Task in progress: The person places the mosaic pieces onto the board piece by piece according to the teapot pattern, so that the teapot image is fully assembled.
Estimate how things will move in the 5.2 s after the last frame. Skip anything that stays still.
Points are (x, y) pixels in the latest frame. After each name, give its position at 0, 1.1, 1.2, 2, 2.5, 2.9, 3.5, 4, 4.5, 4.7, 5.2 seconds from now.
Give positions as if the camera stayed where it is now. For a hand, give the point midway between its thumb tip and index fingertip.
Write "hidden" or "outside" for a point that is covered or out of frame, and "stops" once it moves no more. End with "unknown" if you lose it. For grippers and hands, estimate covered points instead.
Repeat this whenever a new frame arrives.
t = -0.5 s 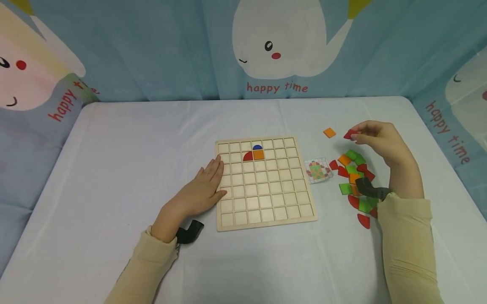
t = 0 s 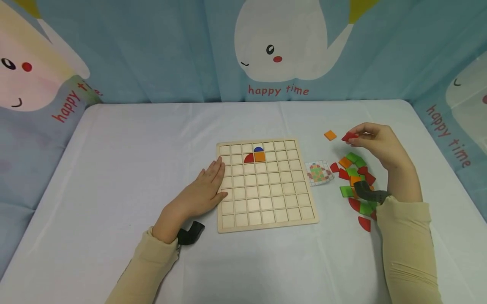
red quarter-circle tile: (348, 137) (340, 140) (340, 139) (335, 139) (333, 141) (330, 142) (307, 143) (284, 146) (273, 151) (273, 153) (272, 155)
right hand: (347, 136) (338, 137) (338, 136) (334, 134) (332, 135) (328, 136) (304, 137) (280, 141) (268, 147) stops

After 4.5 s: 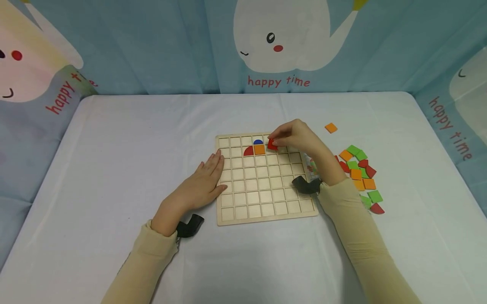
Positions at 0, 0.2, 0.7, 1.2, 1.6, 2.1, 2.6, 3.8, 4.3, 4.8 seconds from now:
right hand: (268, 140) (267, 142) (267, 144) (265, 145) (266, 145) (286, 138) (322, 136) (353, 141) (352, 142) (350, 147)

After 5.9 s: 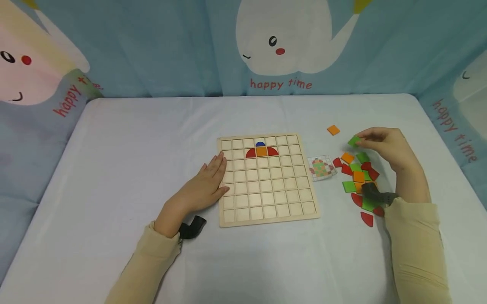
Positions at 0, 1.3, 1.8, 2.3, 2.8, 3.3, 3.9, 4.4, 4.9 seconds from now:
green square tile: (355, 141) (308, 139) (289, 141) (276, 143) (263, 148) (254, 156) (253, 160) stops
right hand: (355, 139) (307, 137) (287, 139) (273, 141) (259, 146) (251, 153) (249, 158) stops

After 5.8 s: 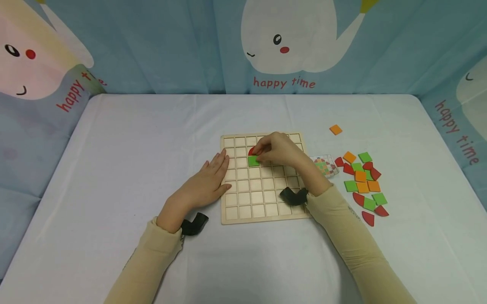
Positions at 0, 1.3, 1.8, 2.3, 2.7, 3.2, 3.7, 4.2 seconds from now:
right hand: (250, 158) (327, 148) (342, 147) (354, 147) (362, 148) (368, 148) (365, 150) (363, 154)

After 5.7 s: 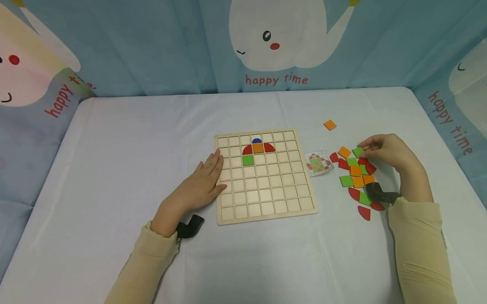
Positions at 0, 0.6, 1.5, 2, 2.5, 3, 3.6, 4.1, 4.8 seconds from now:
green square tile: (358, 152) (359, 153) (364, 136) (362, 133) (344, 127) (319, 128) (288, 132) (270, 138) (264, 153)
right hand: (358, 151) (358, 151) (362, 137) (359, 134) (342, 128) (314, 128) (284, 133) (266, 139) (259, 152)

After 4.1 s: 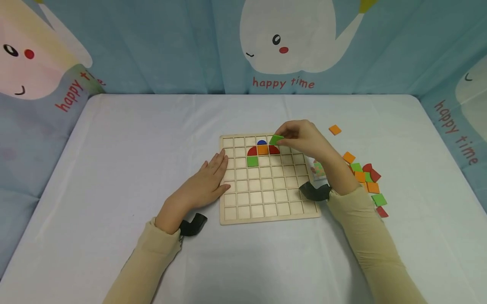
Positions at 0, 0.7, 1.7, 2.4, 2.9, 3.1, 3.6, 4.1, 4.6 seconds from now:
green square tile: (276, 140) (269, 155) (264, 161) stops
right hand: (272, 141) (264, 153) (262, 159) (261, 158) (263, 157) (268, 155) (296, 150) (322, 150) (344, 157)

